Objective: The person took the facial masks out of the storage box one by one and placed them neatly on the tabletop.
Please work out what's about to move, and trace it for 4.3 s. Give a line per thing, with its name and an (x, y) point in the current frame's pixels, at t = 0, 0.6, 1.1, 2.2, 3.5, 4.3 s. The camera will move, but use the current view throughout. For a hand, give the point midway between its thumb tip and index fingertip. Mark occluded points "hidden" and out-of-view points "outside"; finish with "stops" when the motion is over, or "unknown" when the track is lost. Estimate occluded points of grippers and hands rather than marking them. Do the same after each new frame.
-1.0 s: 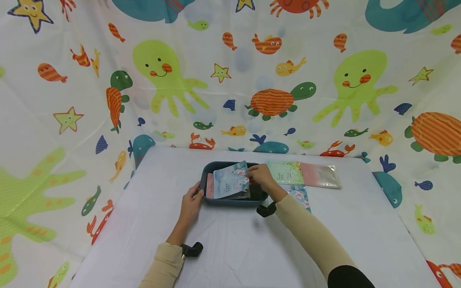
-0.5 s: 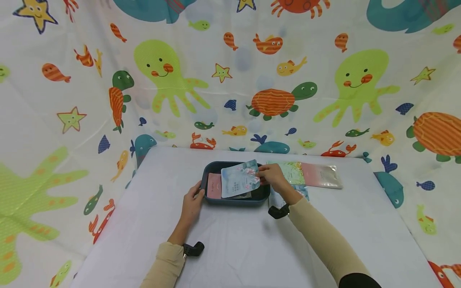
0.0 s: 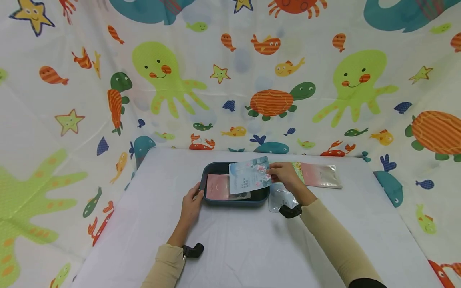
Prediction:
light blue floral facial mask packet: (250, 175) (263, 174) (273, 171) (315, 178) (333, 198) hidden
right hand: (264, 170) (279, 168) (291, 166) (332, 173) (351, 195) unknown

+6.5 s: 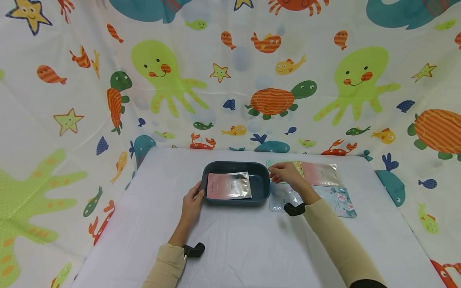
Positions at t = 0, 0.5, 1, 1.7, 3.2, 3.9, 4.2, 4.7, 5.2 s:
pink and silver facial mask packet: (228, 186) (228, 186) (228, 186) (228, 186) (229, 182) (240, 175) (242, 174) (248, 174) (259, 173)
right hand: (266, 170) (253, 167) (243, 173) (241, 183) (242, 177) (252, 167) (255, 165) (263, 165) (275, 165)

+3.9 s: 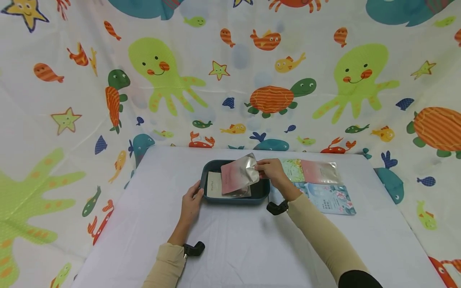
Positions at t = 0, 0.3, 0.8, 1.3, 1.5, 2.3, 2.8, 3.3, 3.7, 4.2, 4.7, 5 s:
pink and silver facial mask packet: (239, 174) (241, 172) (246, 172) (257, 171) (265, 173) (292, 189) (297, 202) (291, 218) (289, 224) (286, 229) stops
right hand: (251, 166) (255, 164) (262, 164) (274, 164) (283, 166) (312, 178) (317, 197) (312, 218) (314, 229) (320, 217) (306, 197) (294, 185)

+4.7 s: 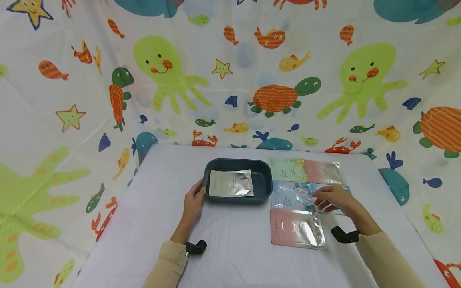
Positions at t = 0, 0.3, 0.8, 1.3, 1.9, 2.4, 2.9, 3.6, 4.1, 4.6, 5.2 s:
cream and silver facial mask packet: (230, 183) (230, 183) (230, 183) (230, 183) (230, 183) (230, 184) (228, 183) (235, 183) (244, 181) (256, 180) (278, 184)
right hand: (309, 197) (296, 185) (277, 170) (257, 167) (243, 178) (246, 181) (244, 181) (249, 178) (260, 176) (273, 174) (296, 176)

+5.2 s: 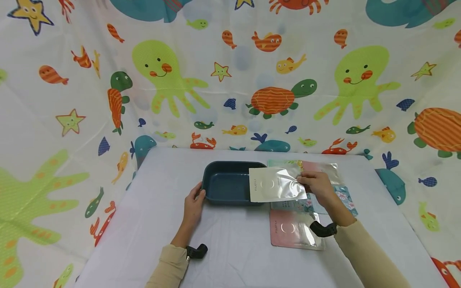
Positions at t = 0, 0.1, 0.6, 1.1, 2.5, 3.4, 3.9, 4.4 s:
cream and silver facial mask packet: (277, 184) (281, 185) (296, 189) (313, 194) hidden (343, 229) stops
left hand: (199, 187) (199, 187) (198, 187) (198, 187) (198, 187) (198, 186) (186, 176) unknown
right hand: (294, 177) (298, 178) (315, 181) (334, 188) unknown

